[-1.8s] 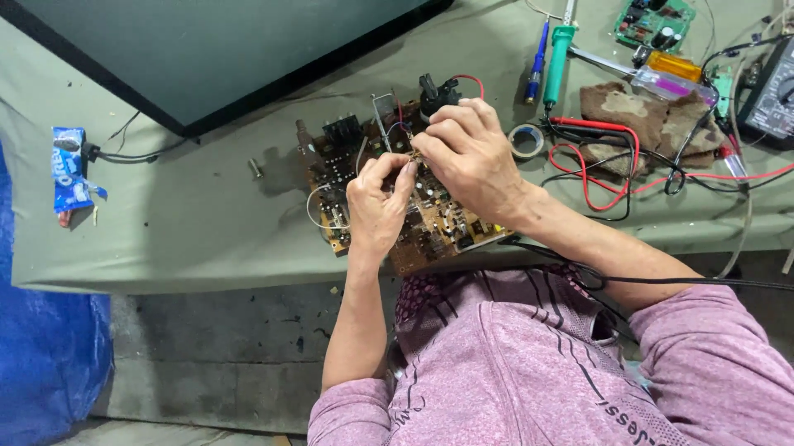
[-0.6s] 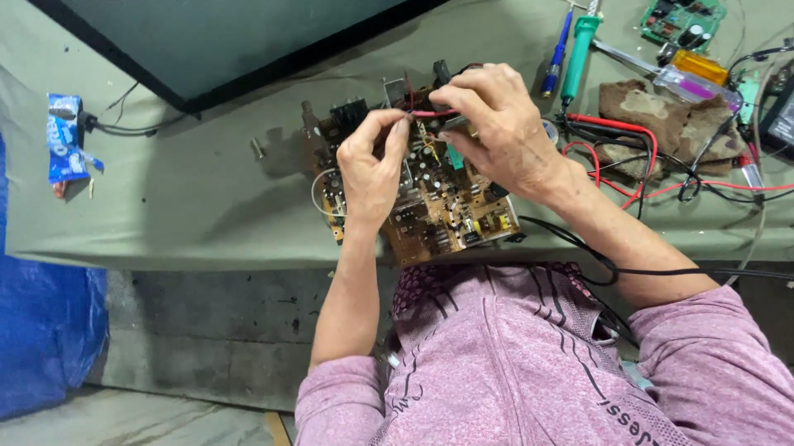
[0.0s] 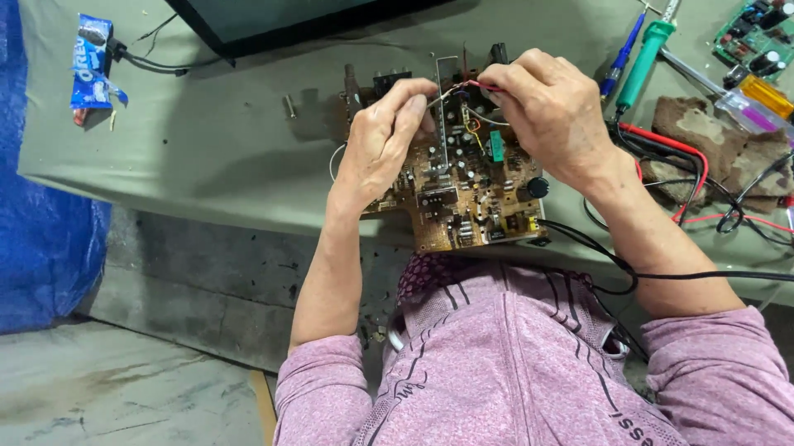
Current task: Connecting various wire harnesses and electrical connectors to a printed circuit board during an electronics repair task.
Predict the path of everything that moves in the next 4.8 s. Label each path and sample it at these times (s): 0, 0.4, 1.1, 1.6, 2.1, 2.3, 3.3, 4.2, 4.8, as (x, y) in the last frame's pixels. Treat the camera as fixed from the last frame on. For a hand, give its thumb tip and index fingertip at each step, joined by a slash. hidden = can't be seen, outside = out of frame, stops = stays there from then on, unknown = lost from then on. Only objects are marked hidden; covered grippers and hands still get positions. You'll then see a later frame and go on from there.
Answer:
red high-voltage wire: (490, 87) (539, 109) (590, 71) (579, 74) (579, 74) (579, 74) (577, 61) (599, 78) (573, 84)
white ribbon cable: (333, 159) (345, 163) (423, 190) (391, 189) (444, 191) (444, 187) (422, 206) (425, 199) (487, 235)
thin gray-black wire with connector: (486, 119) (538, 124) (545, 106) (549, 94) (549, 94) (549, 94) hidden (569, 96) (559, 89)
left hand: (422, 102)/(437, 94) (433, 165)/(452, 147) (519, 193)/(519, 189) (485, 185)/(477, 175) (424, 202)/(428, 195) (424, 192)/(426, 194) (498, 207)/(498, 198) (495, 212)/(495, 209) (458, 239)/(461, 237)
right hand: (497, 89)/(484, 77) (505, 133)/(496, 88) (512, 139)/(498, 108) (524, 159)/(522, 132) (542, 144)/(539, 120) (544, 137)/(546, 116) (483, 129)/(481, 92) (576, 158)/(577, 123) (570, 129)/(554, 134)

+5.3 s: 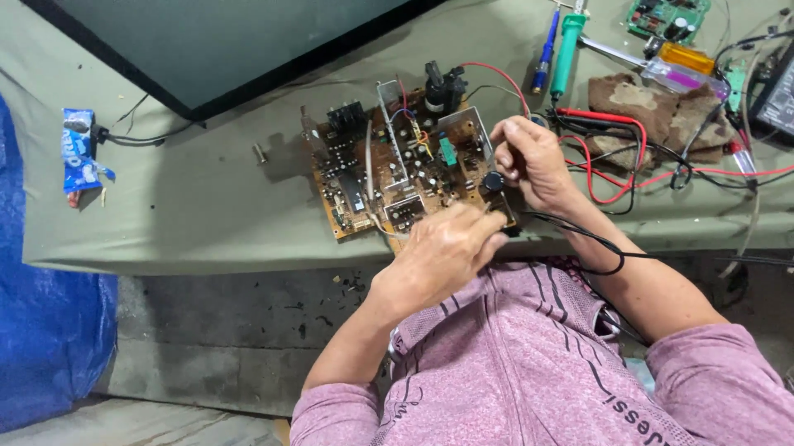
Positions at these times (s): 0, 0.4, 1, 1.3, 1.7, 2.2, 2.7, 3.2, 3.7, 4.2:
red high-voltage wire: (510, 81) (506, 83) (510, 84) (509, 83) (508, 81) (490, 70) (472, 68) (507, 89) stops
white ribbon cable: (390, 233) (410, 238) stops
thin gray-black wire with connector: (499, 88) (497, 89) (500, 90) (499, 88) (497, 88) (482, 87) (490, 91) (499, 95) stops
thin blue and red jumper wires: (402, 110) (402, 110) (402, 110) (402, 110) (402, 110) (402, 110) (402, 110) (402, 110) (403, 119) (407, 127)
left hand: (498, 236)/(501, 224) (513, 206)/(512, 173) (526, 224)/(523, 184) (527, 224)/(525, 185) (516, 207)/(517, 185) (533, 222)/(517, 184) (521, 220)/(514, 193) (400, 163)/(400, 156) (420, 150)/(422, 144) (375, 137)/(379, 128)
right hand: (508, 122)/(497, 131) (529, 111)/(505, 124) (529, 116)/(517, 128) (516, 125)/(508, 137) (530, 115)/(520, 124) (496, 88)/(488, 101) (464, 84)/(452, 87) (439, 119)/(425, 113) (431, 117)/(420, 106) (418, 128)/(411, 115)

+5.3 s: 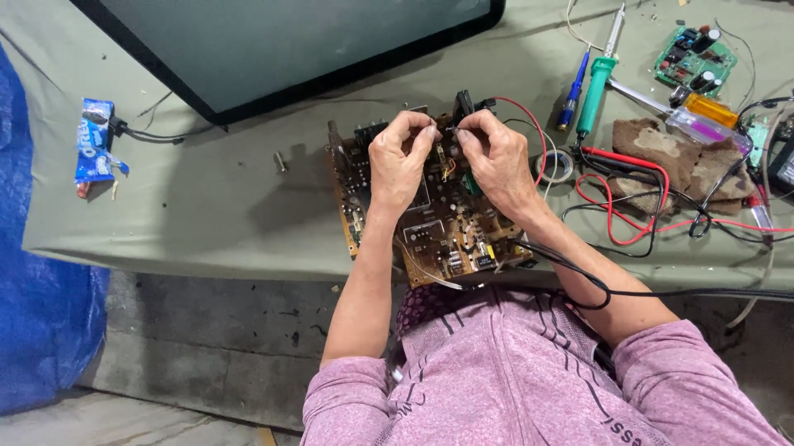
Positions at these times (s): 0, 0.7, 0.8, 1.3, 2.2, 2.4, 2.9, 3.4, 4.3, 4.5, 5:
thin blue and red jumper wires: (442, 129) (433, 136) (435, 130) (449, 140) stops
left hand: (431, 128)/(433, 127) (414, 143)/(413, 123) (423, 138)/(424, 119) (439, 144)/(441, 138) (440, 147)/(444, 141) (440, 146)/(447, 140) (442, 146)/(447, 141) (445, 149)/(449, 143) (444, 144)/(449, 149) stops

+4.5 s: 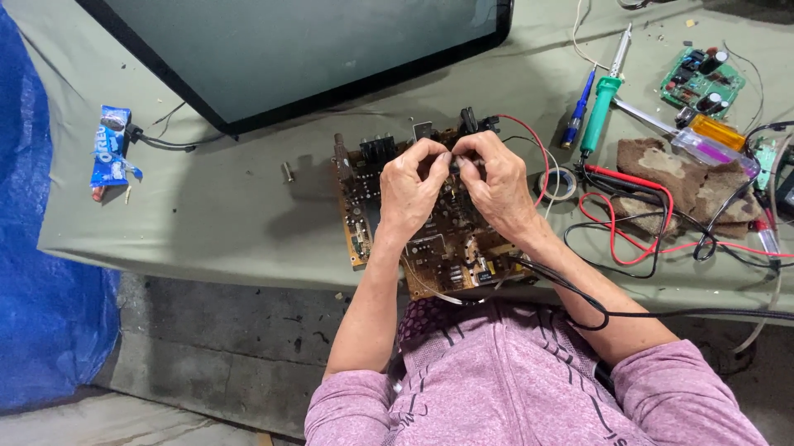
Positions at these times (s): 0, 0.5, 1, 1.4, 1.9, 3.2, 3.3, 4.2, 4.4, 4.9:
brown printed circuit board: (433, 209) (433, 209) (433, 209) (433, 209) (433, 209) (433, 209) (433, 209) (433, 209) (433, 209) (433, 192)
left hand: (444, 159)/(449, 163) (445, 159)/(448, 163) (447, 158)/(448, 166) (441, 155)/(444, 163) (445, 159)/(450, 158) (450, 155)/(447, 157) (449, 155)/(448, 159) (448, 156)/(453, 153) (443, 162)/(438, 135) (514, 234)/(511, 218)

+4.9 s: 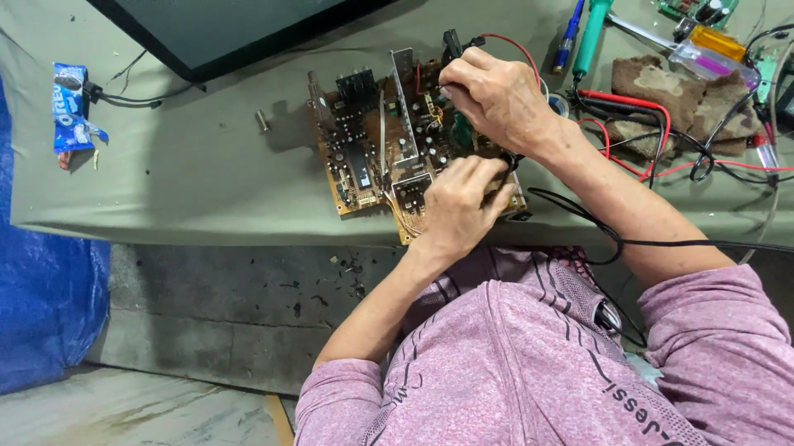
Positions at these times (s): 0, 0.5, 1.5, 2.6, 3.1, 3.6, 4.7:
thin blue and red jumper wires: (437, 89) (439, 82) (418, 76) stops
left hand: (507, 183)/(503, 165) (517, 196)/(524, 169) (511, 188)/(513, 174) (510, 176)/(513, 164) (510, 185)/(512, 168) (484, 186)/(489, 174) (402, 81)/(408, 67)
right hand: (449, 90)/(446, 83) (461, 91)/(452, 78) (563, 122)/(560, 112) (652, 84)/(648, 66) (575, 81)/(572, 63) (442, 21)/(429, 7) (438, 75)/(432, 69)

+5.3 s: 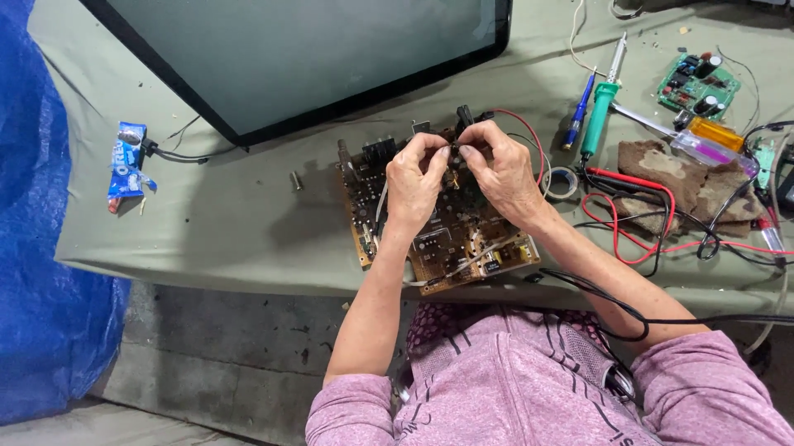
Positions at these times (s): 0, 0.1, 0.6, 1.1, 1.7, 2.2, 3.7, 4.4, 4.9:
right hand: (466, 146)/(461, 139) (464, 145)/(459, 134) (465, 147)/(458, 142) (464, 148)/(459, 145) (463, 149)/(458, 148) (458, 149)/(456, 146) (450, 146)/(455, 150) (454, 151)/(452, 151) (454, 152)/(454, 150)

